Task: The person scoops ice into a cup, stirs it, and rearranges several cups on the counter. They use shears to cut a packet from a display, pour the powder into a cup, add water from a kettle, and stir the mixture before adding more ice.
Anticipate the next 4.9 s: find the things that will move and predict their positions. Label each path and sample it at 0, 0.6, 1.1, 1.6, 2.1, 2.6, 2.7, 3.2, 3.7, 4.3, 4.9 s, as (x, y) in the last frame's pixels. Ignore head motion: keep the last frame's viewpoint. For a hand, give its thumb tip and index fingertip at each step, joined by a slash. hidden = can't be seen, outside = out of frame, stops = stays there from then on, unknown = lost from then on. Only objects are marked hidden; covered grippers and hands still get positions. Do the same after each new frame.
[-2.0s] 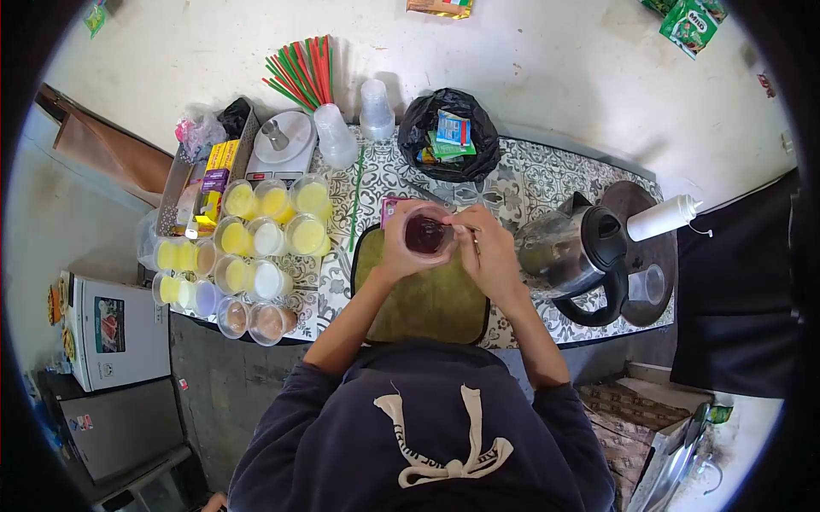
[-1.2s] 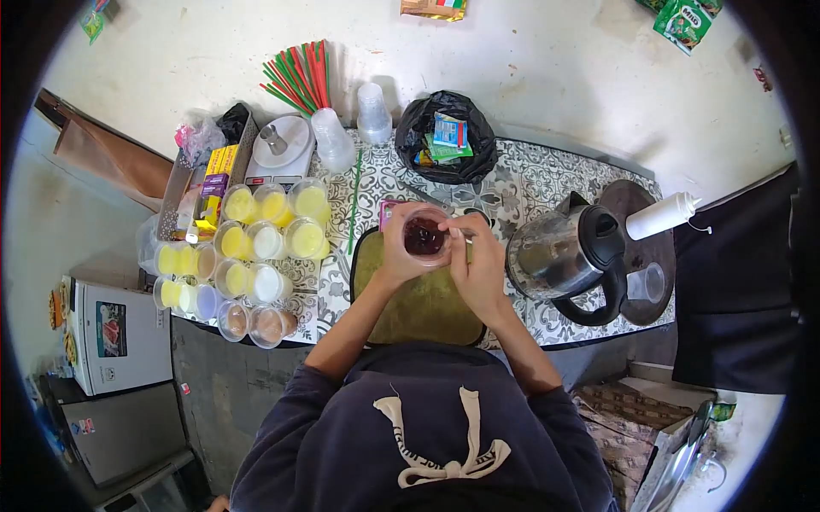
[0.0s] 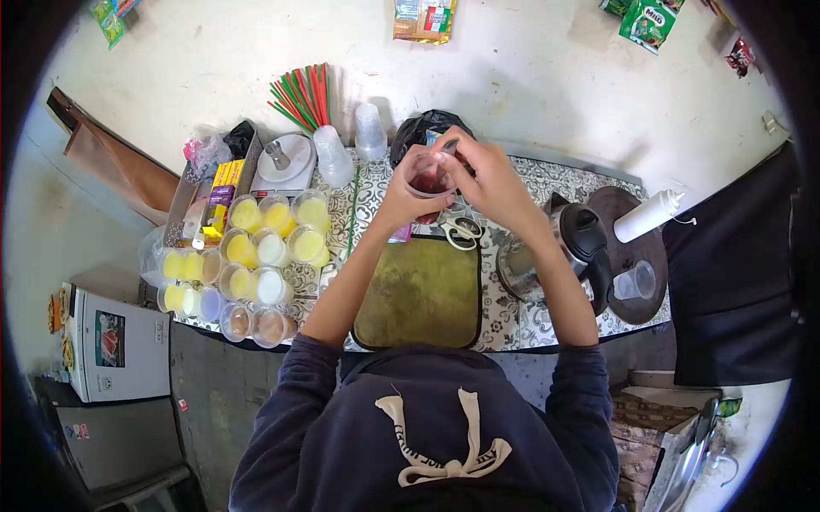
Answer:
clear plastic cup of dark red drink: (429, 177) (393, 224) (281, 291) (152, 429) (146, 441) (105, 365) (103, 356) (103, 295) (121, 259) (139, 256) (141, 258)
metal spoon: (443, 154) (403, 204) (262, 299) (138, 431) (134, 442) (92, 363) (89, 353) (134, 278) (171, 248) (179, 262) (166, 252)
left hand: (454, 197)/(439, 161) (426, 233)/(395, 197) (312, 305)/(278, 259) (164, 428)/(136, 413) (153, 436)/(133, 431) (114, 361)/(97, 356) (110, 353)/(96, 346) (109, 297)/(101, 285) (124, 265)/(122, 251) (143, 262)/(139, 248) (143, 264)/(141, 250)
right hand: (443, 158)/(437, 154) (401, 209)/(394, 201) (266, 299)/(249, 300) (131, 421)/(126, 415) (139, 442)/(131, 441) (100, 370)/(93, 371) (96, 360)/(89, 361) (137, 285)/(142, 280) (173, 254)/(175, 250) (179, 263)/(182, 262) (168, 252)/(169, 253)

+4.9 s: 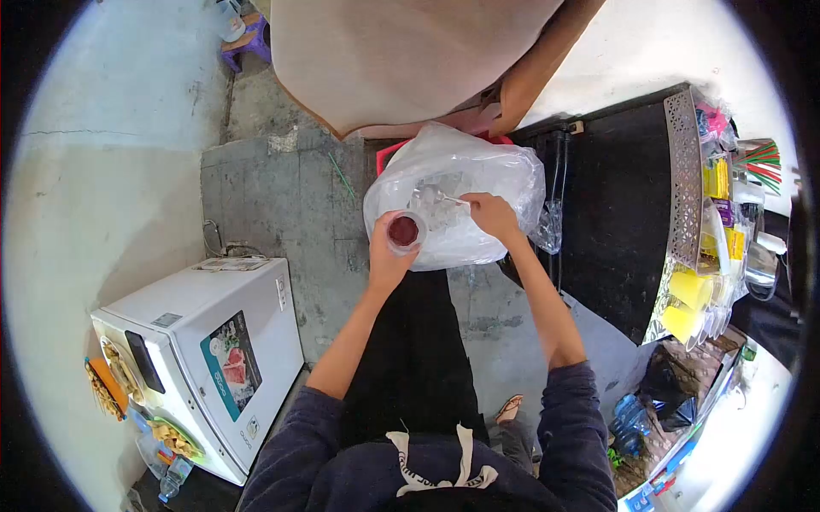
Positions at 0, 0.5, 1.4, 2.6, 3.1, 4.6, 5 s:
clear plastic cup of dark red drink: (404, 230) (416, 221) (406, 217) (416, 219) (402, 218) (401, 216) (396, 213)
left hand: (419, 244)/(400, 212) (430, 235)/(412, 201) (423, 231)/(402, 198) (432, 232)/(412, 198) (420, 231)/(393, 200) (417, 229)/(392, 199) (414, 224)/(386, 195)
right hand: (474, 204)/(461, 200) (496, 225)/(484, 204) (477, 215)/(469, 212) (475, 229)/(462, 214) (480, 204)/(476, 202) (491, 211)/(483, 200) (462, 213)/(452, 211)

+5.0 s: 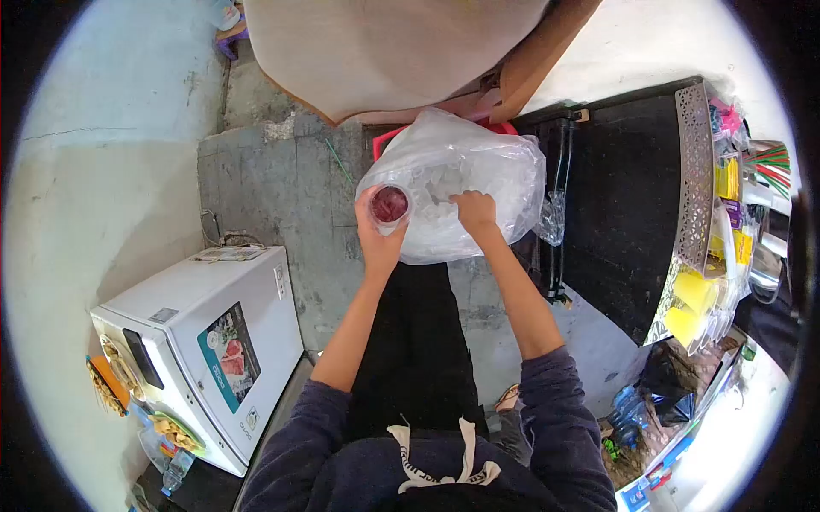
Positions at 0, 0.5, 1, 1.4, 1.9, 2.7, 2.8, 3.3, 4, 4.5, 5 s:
clear plastic cup of dark red drink: (389, 206) (387, 205) (390, 207) (408, 208) (408, 206) (428, 241) (448, 270) (583, 415) (682, 427) (735, 390) (750, 349)
metal spoon: (445, 198) (440, 211) (461, 192) (446, 197) (449, 197) (504, 231) (525, 265) (622, 417) (684, 458) (741, 409) (761, 368)
left hand: (408, 217)/(378, 187) (405, 217)/(374, 186) (406, 221)/(381, 189) (426, 221)/(400, 186) (424, 217)/(400, 184) (452, 267)/(427, 216) (467, 299)/(451, 242) (571, 432)/(599, 400) (671, 436)/(692, 421) (726, 402)/(741, 383) (745, 360)/(756, 340)
right hand: (461, 203)/(451, 200) (458, 210)/(449, 210) (491, 195)/(477, 192) (481, 207)/(469, 197) (482, 214)/(470, 198) (510, 277)/(510, 259) (521, 312)/(521, 291) (607, 440)/(608, 431) (679, 464)/(680, 464) (741, 413)/(741, 410) (761, 369)/(763, 368)

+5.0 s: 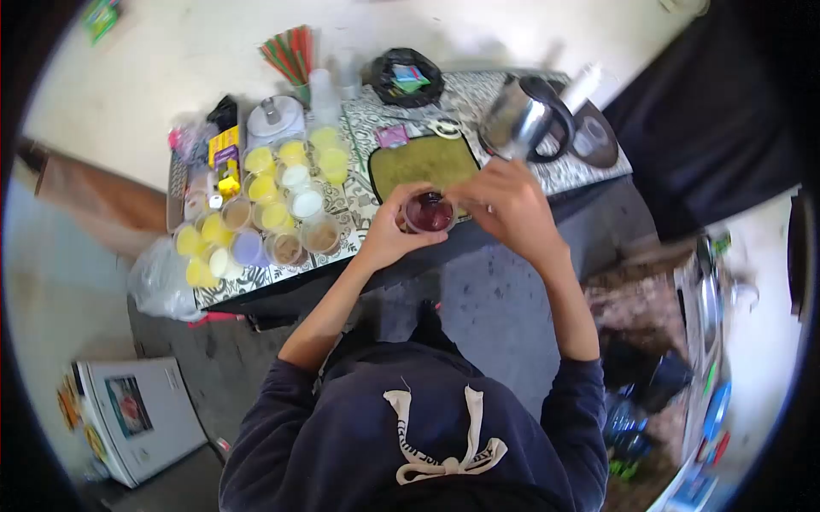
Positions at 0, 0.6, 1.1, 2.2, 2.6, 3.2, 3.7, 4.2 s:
clear plastic cup of dark red drink: (428, 212) (368, 196) (350, 188) stops
metal spoon: (445, 201) (381, 176) (369, 169) (349, 165) stops
left hand: (442, 239)/(430, 189) (391, 199)/(354, 181) (370, 185)/(331, 182) stops
right hand: (463, 200)/(460, 191) (383, 173)/(385, 169) (392, 175)/(382, 167) (348, 168)/(353, 166) (347, 169)/(346, 167) (352, 158)/(354, 156) (349, 164)/(352, 160) (352, 153)/(354, 150)

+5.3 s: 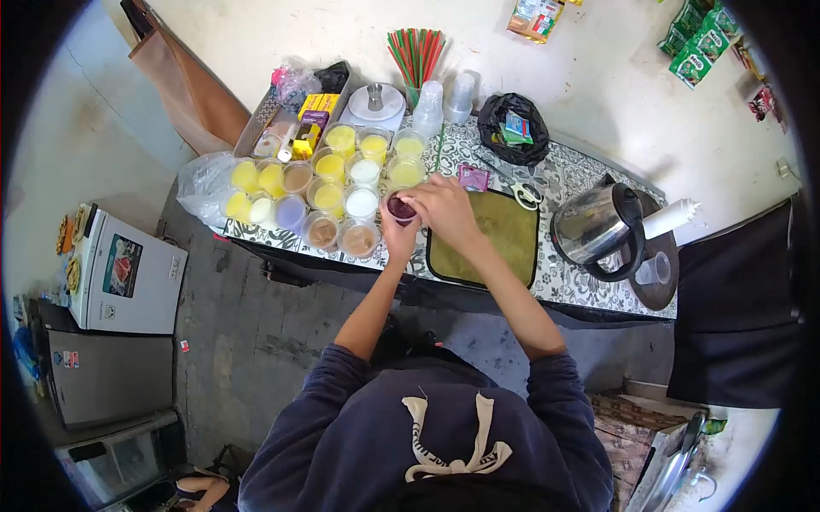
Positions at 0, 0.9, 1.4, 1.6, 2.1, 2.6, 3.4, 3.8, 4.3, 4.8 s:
metal spoon: hidden (424, 200) (430, 217) (430, 218) (449, 214) (530, 238) (516, 263) stops
left hand: (421, 212)/(390, 191) (421, 212)/(389, 194) (418, 217)/(397, 202) (418, 217)/(399, 204) (428, 233)/(392, 207) (442, 272)/(433, 242) (481, 183)/(464, 154) (474, 120)/(447, 99) (473, 112)/(442, 92) (475, 113)/(443, 90)
right hand: (410, 199)/(410, 196) (436, 216)/(431, 206) (454, 249)/(444, 237) (452, 250)/(443, 237) (470, 236)/(471, 223) (519, 264)/(518, 256) (495, 137)/(499, 119) (466, 85)/(471, 63) (464, 90)/(461, 73) (465, 87)/(465, 74)

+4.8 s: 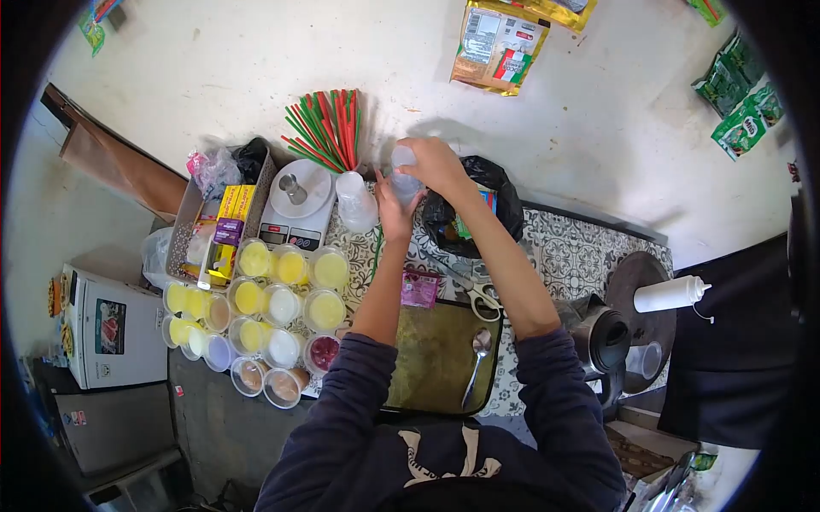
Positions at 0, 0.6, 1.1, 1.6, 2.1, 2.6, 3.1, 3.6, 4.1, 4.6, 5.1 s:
empty clear plastic cup: (405, 165) (407, 139) (473, 294) (422, 343) (431, 364) stops
purple drink powder sachet: (419, 289) (419, 289) (419, 289) (419, 289) (430, 271) (468, 331) (471, 338) (453, 344) (452, 347) (450, 347) (478, 334)
left hand: (423, 193)/(377, 168) (421, 194)/(377, 168) (427, 304)/(414, 272) (427, 352)/(409, 319) (424, 386)/(398, 319) (474, 345)/(484, 329) (460, 344)/(460, 331) (429, 348)/(430, 338) (427, 349)/(428, 338) (427, 352)/(427, 340) (448, 361)/(449, 339)
right hand: (399, 172)/(401, 147) (402, 137)/(410, 102) (461, 325)/(492, 305) (447, 320)/(444, 302) (449, 288)/(447, 276) (486, 346)/(490, 332) (468, 353)/(472, 337) (465, 361)/(470, 346) (461, 367)/(469, 353) (459, 367)/(466, 354) (472, 348)/(472, 337)

